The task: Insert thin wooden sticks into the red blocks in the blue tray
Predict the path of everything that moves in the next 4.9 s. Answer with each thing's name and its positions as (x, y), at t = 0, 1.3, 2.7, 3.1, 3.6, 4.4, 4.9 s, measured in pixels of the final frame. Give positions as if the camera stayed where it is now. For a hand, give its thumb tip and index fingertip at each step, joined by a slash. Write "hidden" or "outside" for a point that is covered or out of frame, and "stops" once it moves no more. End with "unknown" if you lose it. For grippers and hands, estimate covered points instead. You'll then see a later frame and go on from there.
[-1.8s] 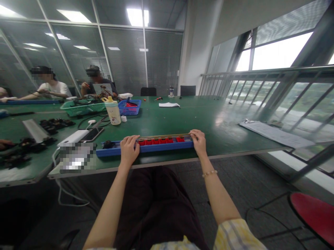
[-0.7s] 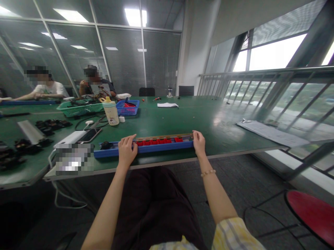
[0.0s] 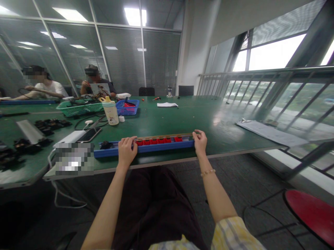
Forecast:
thin wooden stick: (164, 137) (168, 136) (196, 132) (201, 133) (202, 136) stops
right hand: (194, 132)/(195, 131) (196, 132)/(198, 132) (210, 137)/(213, 139) (214, 137)/(217, 136) (215, 142)/(215, 142) (215, 143)/(213, 142) (198, 131)/(195, 132)

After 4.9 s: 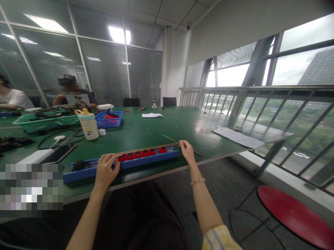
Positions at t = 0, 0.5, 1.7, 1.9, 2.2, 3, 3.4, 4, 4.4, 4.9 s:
thin wooden stick: (149, 149) (148, 148) (154, 148) (160, 147) (171, 144) (184, 143) (178, 144) (179, 146) stops
right hand: (181, 141)/(179, 143) (177, 143)/(178, 143) (188, 141)/(188, 144) (191, 141)/(190, 145) (196, 139)/(196, 142) (203, 143)/(204, 146) (188, 146)/(192, 150) (191, 152)/(191, 152) (193, 156)/(194, 156) (191, 150)/(195, 153)

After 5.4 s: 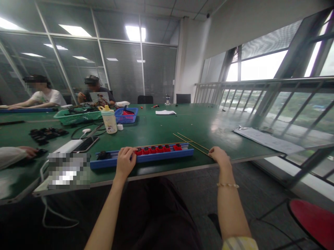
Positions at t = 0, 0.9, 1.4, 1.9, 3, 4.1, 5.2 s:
thin wooden stick: (163, 144) (163, 145) (163, 145) (164, 144) (175, 138) (192, 145) (194, 145)

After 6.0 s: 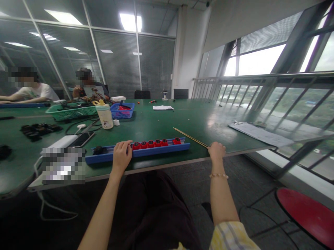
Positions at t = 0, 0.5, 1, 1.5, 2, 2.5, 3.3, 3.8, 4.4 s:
thin wooden stick: (195, 139) (195, 139) (196, 139) (196, 139) (195, 141) (197, 135) (162, 138) (159, 141) (159, 141)
thin wooden stick: (195, 140) (195, 140) (195, 140) (195, 139) (195, 141) (197, 136) (162, 138) (159, 140) (159, 140)
thin wooden stick: (194, 140) (194, 140) (195, 140) (195, 139) (194, 141) (196, 136) (162, 135) (160, 137) (160, 139)
left hand: (130, 146)/(133, 142) (130, 146)/(133, 142) (130, 146)/(133, 143) (130, 146)/(133, 143) (130, 146)/(133, 143) (130, 146)/(133, 143) (128, 146)/(128, 138) (132, 146)/(134, 144) (132, 147)/(135, 146)

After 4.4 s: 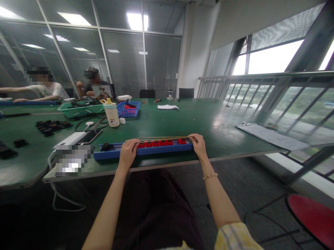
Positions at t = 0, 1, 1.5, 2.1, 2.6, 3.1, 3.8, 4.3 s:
thin wooden stick: (165, 138) (168, 132) (169, 128) (168, 130) (167, 131) (170, 131) (165, 137) (165, 137)

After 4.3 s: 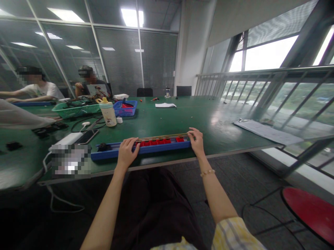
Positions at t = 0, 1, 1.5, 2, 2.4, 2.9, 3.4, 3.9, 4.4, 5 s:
thin wooden stick: (162, 139) (164, 138) (162, 139) (160, 139) (162, 139) (168, 137) (164, 138) (168, 138) (182, 136) (191, 130)
left hand: (139, 144)/(139, 139) (133, 142)/(137, 139) (132, 142)/(134, 138) stops
right hand: (189, 134)/(187, 134) (195, 132)/(192, 137) (193, 132)/(190, 139) (191, 132)/(190, 141) (193, 132)/(192, 140) (200, 131)/(197, 138) (193, 132)/(191, 138) (201, 132)/(198, 137) (207, 134)/(204, 136) (207, 136)/(206, 136)

